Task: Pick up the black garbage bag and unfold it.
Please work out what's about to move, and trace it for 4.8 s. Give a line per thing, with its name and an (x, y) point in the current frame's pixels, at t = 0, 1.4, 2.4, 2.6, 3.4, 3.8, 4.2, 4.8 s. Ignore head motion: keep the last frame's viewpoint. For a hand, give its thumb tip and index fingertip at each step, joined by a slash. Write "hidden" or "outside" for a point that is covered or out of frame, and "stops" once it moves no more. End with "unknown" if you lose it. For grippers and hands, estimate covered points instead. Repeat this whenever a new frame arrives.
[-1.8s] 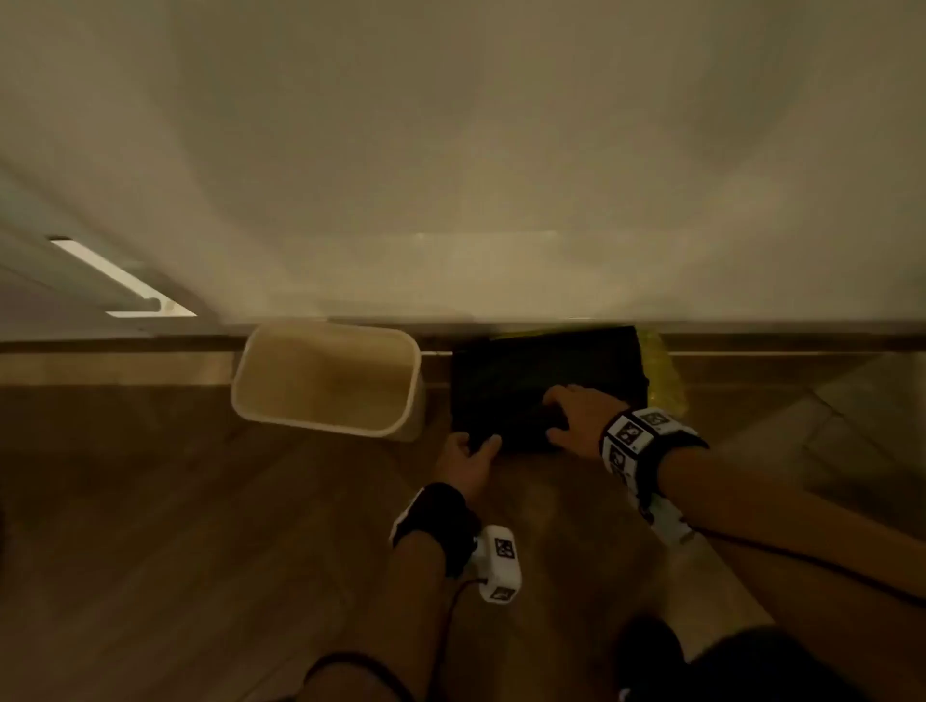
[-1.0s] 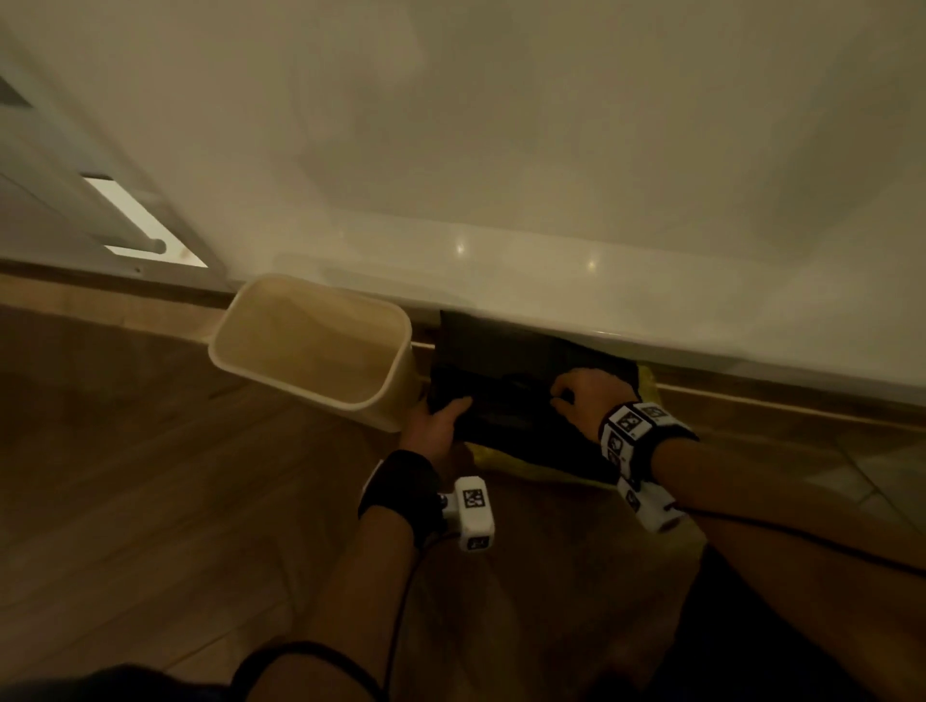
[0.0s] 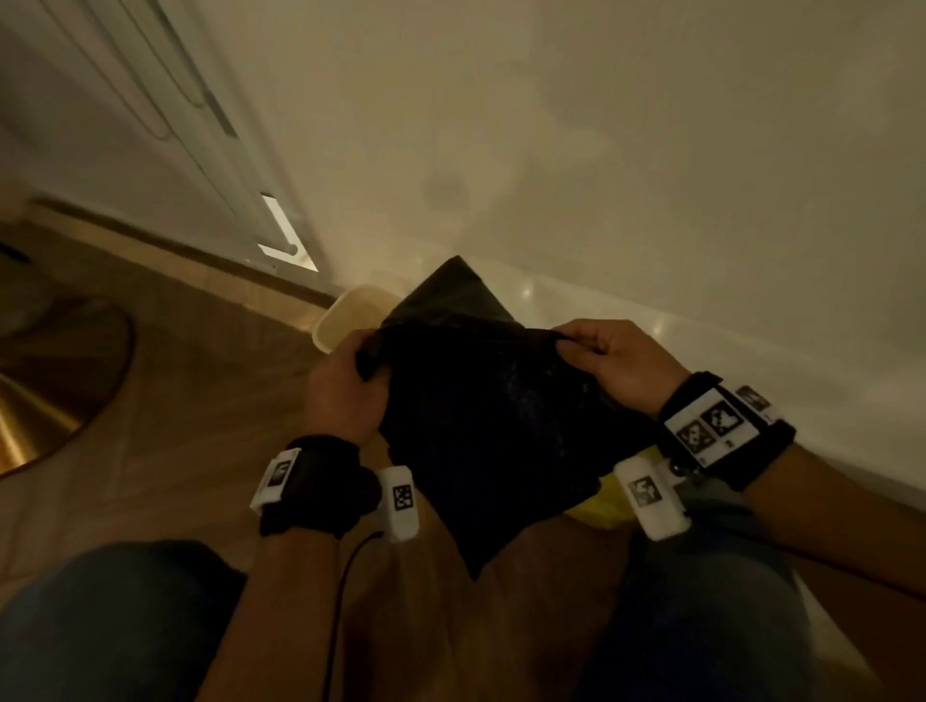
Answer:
black garbage bag: (485, 412) (388, 522) (324, 423) (325, 351) (347, 391) (344, 395) (311, 372) (240, 353)
left hand: (383, 360)/(383, 332) (364, 460)/(315, 399) (268, 388)/(262, 336) (338, 474)/(325, 419) (238, 445)/(223, 377) (228, 390)/(241, 383) (218, 384)/(233, 365) (107, 354)/(114, 345)
right hand: (558, 344)/(539, 344) (379, 397)/(369, 384) (357, 334)/(378, 366) (389, 257)/(391, 286) (252, 347)/(238, 336) (295, 254)/(299, 241) (146, 423)/(216, 367) outside/(45, 63)

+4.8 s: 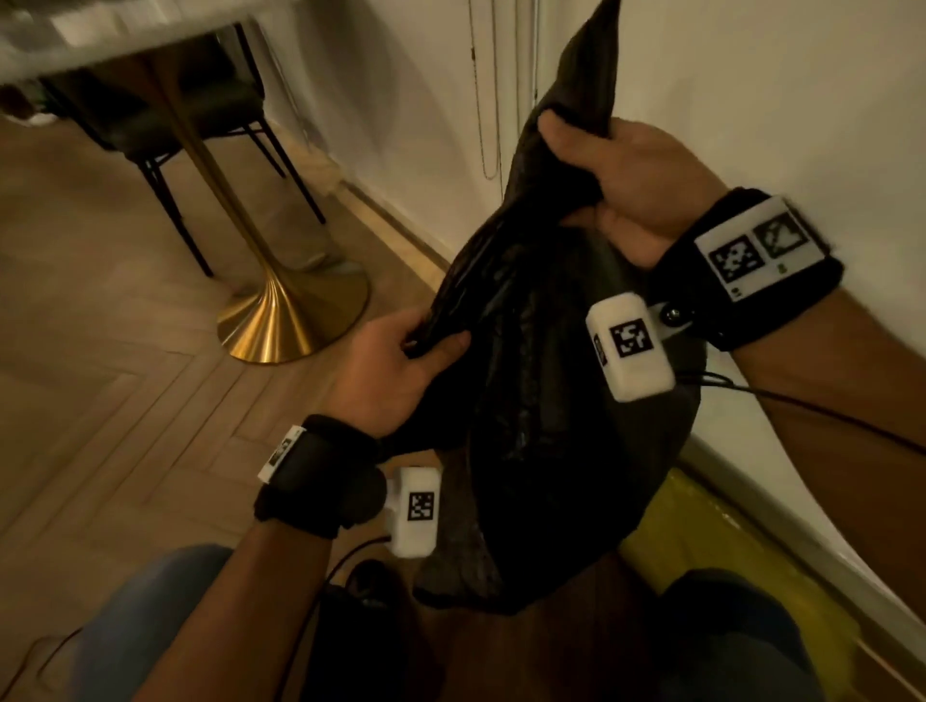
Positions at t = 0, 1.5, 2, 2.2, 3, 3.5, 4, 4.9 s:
black garbage bag: (550, 369) (596, 441) (545, 450) (565, 471) (606, 437) (565, 428) (555, 414) (517, 410)
left hand: (464, 333)/(460, 327) (407, 352)/(417, 358) (459, 307)/(483, 301) (493, 356)/(476, 312) (401, 381)/(400, 385) (388, 311)/(393, 326) (479, 328)/(484, 316) (498, 354)/(520, 333)
right hand: (545, 121)/(534, 145) (877, 343)/(847, 357) (582, 449)/(623, 308) (629, 379)/(616, 384) (866, 362)/(848, 379) (809, 390)/(772, 388) (707, 390)/(646, 375) (551, 443)/(587, 334)

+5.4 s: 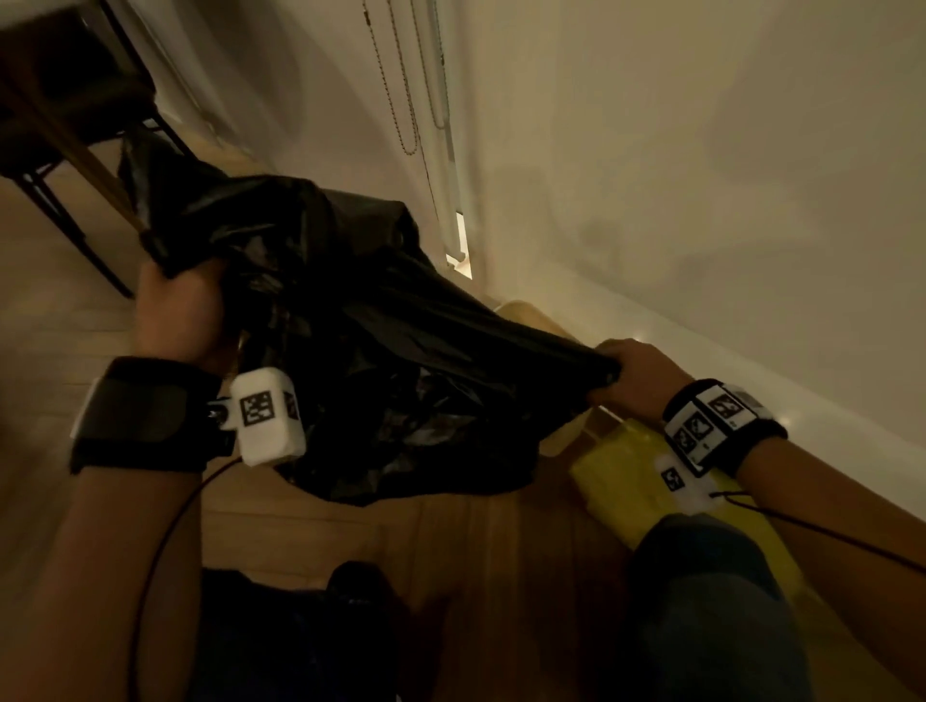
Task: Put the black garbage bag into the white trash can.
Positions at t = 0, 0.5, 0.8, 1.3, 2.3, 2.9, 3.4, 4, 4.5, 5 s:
black garbage bag: (376, 340) (353, 297) (374, 315) (431, 344) (364, 266) (344, 194) (423, 258) (466, 278) (474, 342) (489, 369)
white trash can: (547, 362) (547, 362) (547, 362) (547, 362) (547, 362) (547, 362) (547, 362) (537, 396) (507, 454) (494, 479)
left hand: (226, 247)/(239, 238) (258, 223)/(257, 216) (273, 250)/(266, 239) (336, 263)/(347, 230) unknown
right hand: (579, 395)/(589, 381) (463, 416)/(478, 320) (509, 358)/(503, 371) (521, 435)/(539, 441) (521, 414)/(537, 407) (544, 276)/(560, 268) (512, 363)/(537, 334) (565, 402)/(592, 410) (563, 450)/(556, 440) (486, 478)/(492, 433)

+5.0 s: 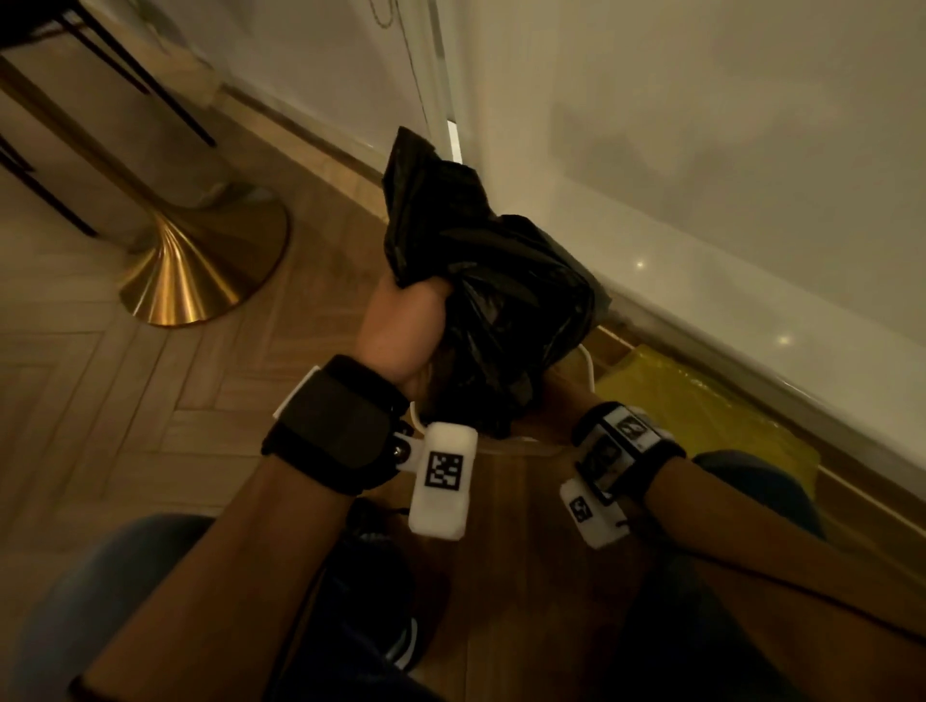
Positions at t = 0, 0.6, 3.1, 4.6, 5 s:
black garbage bag: (492, 297) (465, 324) (492, 399) (488, 394) (491, 411)
left hand: (453, 281)/(461, 245) (428, 312)/(432, 282) (366, 413)/(377, 423) (393, 351)/(393, 365) (377, 383)/(379, 399)
right hand: (492, 417)/(496, 369) (526, 405)/(498, 353) (622, 356)/(618, 368) (567, 447)/(579, 333) (595, 424)/(600, 431)

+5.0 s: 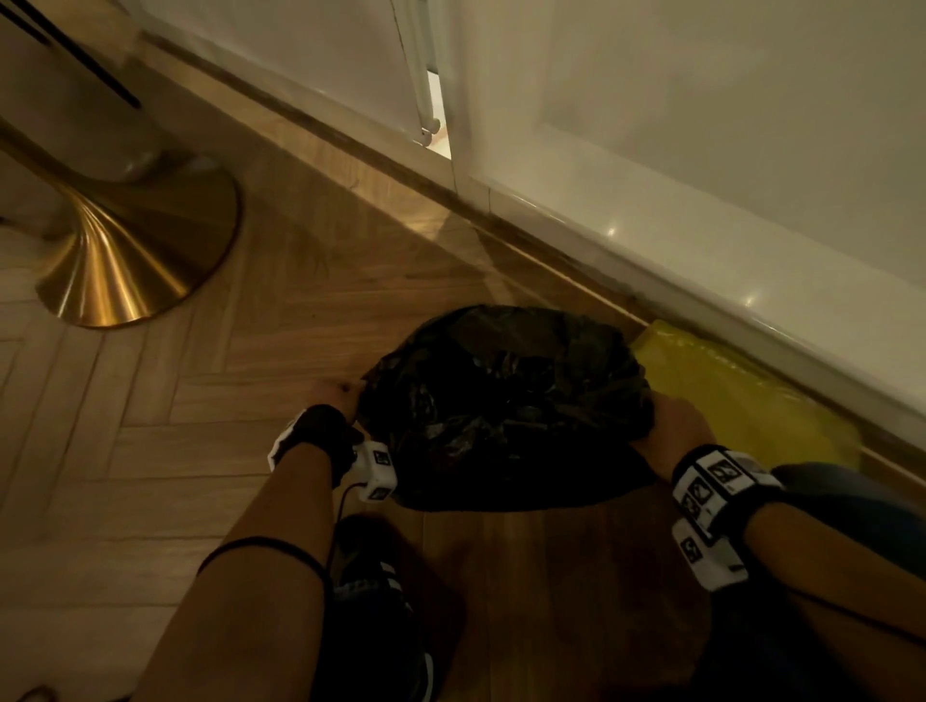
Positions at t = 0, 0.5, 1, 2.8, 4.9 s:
black garbage bag: (503, 408) (524, 413) (533, 419) (527, 388) (450, 386)
left hand: (365, 384)/(368, 402) (510, 331)/(503, 354) (543, 380)/(542, 359) (541, 442)/(555, 406) (447, 417)/(423, 355)
right hand: (626, 416)/(632, 423) (584, 400)/(614, 370) (583, 455)/(610, 384) (565, 465)/(622, 404) unknown

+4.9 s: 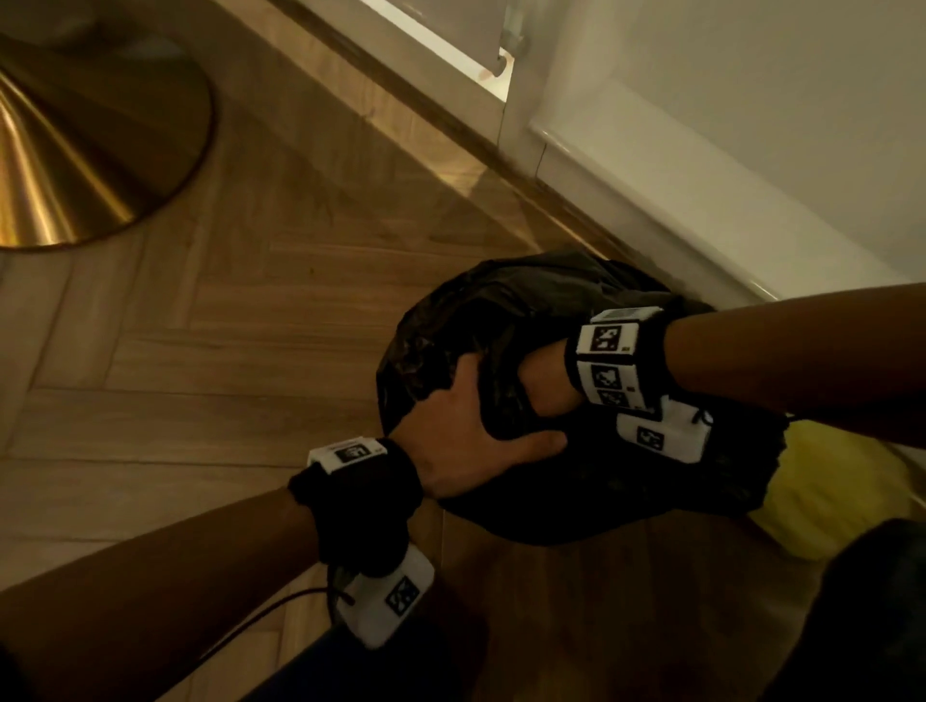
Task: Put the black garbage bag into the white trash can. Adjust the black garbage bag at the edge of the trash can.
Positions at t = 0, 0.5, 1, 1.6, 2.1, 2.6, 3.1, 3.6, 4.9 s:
black garbage bag: (557, 398) (544, 411) (546, 408) (589, 406) (595, 416) (597, 436) (584, 445) (626, 437) (626, 437)
left hand: (560, 442)/(498, 347) (541, 450)/(502, 361) (491, 486)/(492, 379) (459, 263)/(448, 265) (498, 259)/(489, 269) (459, 304)/(443, 324) (416, 380)/(424, 360) (531, 231)/(521, 223) (602, 544)/(569, 535)

